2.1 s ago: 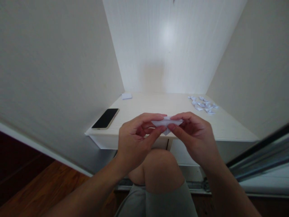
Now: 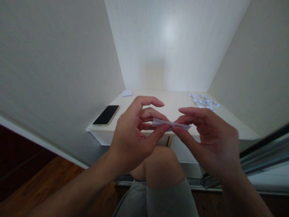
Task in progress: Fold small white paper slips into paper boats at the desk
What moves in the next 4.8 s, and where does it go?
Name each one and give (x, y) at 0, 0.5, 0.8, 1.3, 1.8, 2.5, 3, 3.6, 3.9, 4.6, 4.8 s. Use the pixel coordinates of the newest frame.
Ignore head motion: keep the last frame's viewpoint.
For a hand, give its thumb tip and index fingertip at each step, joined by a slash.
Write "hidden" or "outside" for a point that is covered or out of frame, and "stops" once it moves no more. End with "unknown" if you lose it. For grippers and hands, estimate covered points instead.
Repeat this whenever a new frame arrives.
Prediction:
folded white paper slip: (171, 124) (169, 124) (166, 125) (175, 129) (176, 131) (178, 130) (178, 130) (182, 132) (182, 131) (178, 128) (177, 128)
left hand: (173, 128)/(162, 109) (170, 126)/(150, 117) (169, 125)/(148, 116) (174, 131)/(160, 115) (172, 132)/(165, 115) (173, 135)/(176, 130) (172, 135)/(180, 129) (176, 137)/(185, 134) (176, 138)/(187, 130) (174, 132)/(178, 130) (173, 131)/(178, 131)
right hand: (176, 130)/(179, 111) (183, 124)/(180, 117) (193, 126)/(195, 113) (176, 130)/(176, 134) (176, 131)/(177, 136) (180, 133)/(193, 123) (177, 138)/(178, 129) (183, 141)/(187, 132) (181, 141)/(184, 130) (180, 134)/(180, 128) (180, 133)/(179, 127)

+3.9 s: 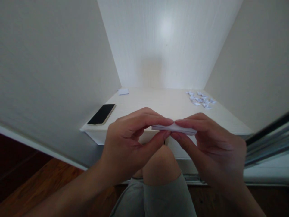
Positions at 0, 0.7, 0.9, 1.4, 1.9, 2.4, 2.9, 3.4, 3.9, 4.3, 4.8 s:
folded white paper slip: (174, 128) (170, 125) (169, 125) (165, 123) (163, 121) (160, 116) (158, 114) (167, 126) (167, 133) (186, 130) (169, 147)
left hand: (169, 134)/(178, 126) (167, 128)/(170, 126) (165, 128)/(170, 127) (163, 125)/(167, 125) (163, 123)/(166, 124) (160, 117)/(161, 117) (156, 112)/(154, 114) (167, 123)/(165, 126) (163, 130)/(158, 134) (152, 131)/(149, 133) (172, 144)/(169, 144)
right hand: (174, 137)/(175, 126) (173, 131)/(171, 124) (173, 130)/(170, 123) (172, 125)/(167, 123) (171, 123)/(164, 123) (164, 115)/(163, 122) (173, 109)/(175, 114) (167, 122)/(168, 126) (170, 130)/(173, 135) (189, 131)/(189, 138) (168, 146)/(164, 152)

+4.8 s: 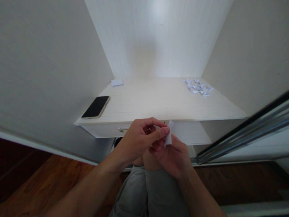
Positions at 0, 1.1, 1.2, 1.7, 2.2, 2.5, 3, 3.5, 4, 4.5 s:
folded white paper slip: (169, 133) (171, 129) (171, 126) (172, 121) (169, 121) (167, 119) (168, 109) (166, 118) stops
left hand: (172, 130)/(168, 131) (174, 132)/(167, 131) (174, 130)/(167, 128) (171, 124)/(167, 123) (170, 123)/(166, 124) (168, 117)/(166, 122) (168, 111)/(164, 113) (168, 117)/(164, 113) (170, 118)/(166, 115) (167, 118)/(165, 113)
right hand: (168, 132)/(163, 139) (180, 129)/(171, 131) (175, 129)/(169, 131) (173, 126)/(168, 127) (172, 125)/(167, 127) (169, 121)/(164, 127) (175, 109)/(169, 114) (169, 121)/(164, 116) (165, 127)/(167, 120) (172, 116)/(168, 117)

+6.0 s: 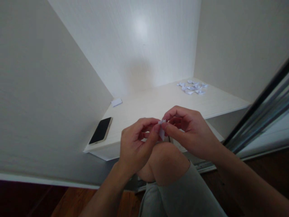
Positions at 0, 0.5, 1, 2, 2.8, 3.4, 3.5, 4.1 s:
folded white paper slip: (162, 130) (162, 131) (163, 140) (162, 132) (161, 127) stops
left hand: (158, 128)/(161, 124) (162, 125)/(160, 126) (166, 131)/(162, 137) (161, 124)/(160, 124) (163, 130)/(162, 116) (161, 131)/(162, 118) (162, 132)/(162, 118) (164, 135)/(159, 118)
right hand: (158, 127)/(163, 125) (161, 130)/(163, 118) (164, 140)/(165, 133) (160, 122)/(163, 124) (163, 135)/(161, 119) (161, 135)/(160, 120) (161, 136)/(159, 121) (162, 137)/(159, 120)

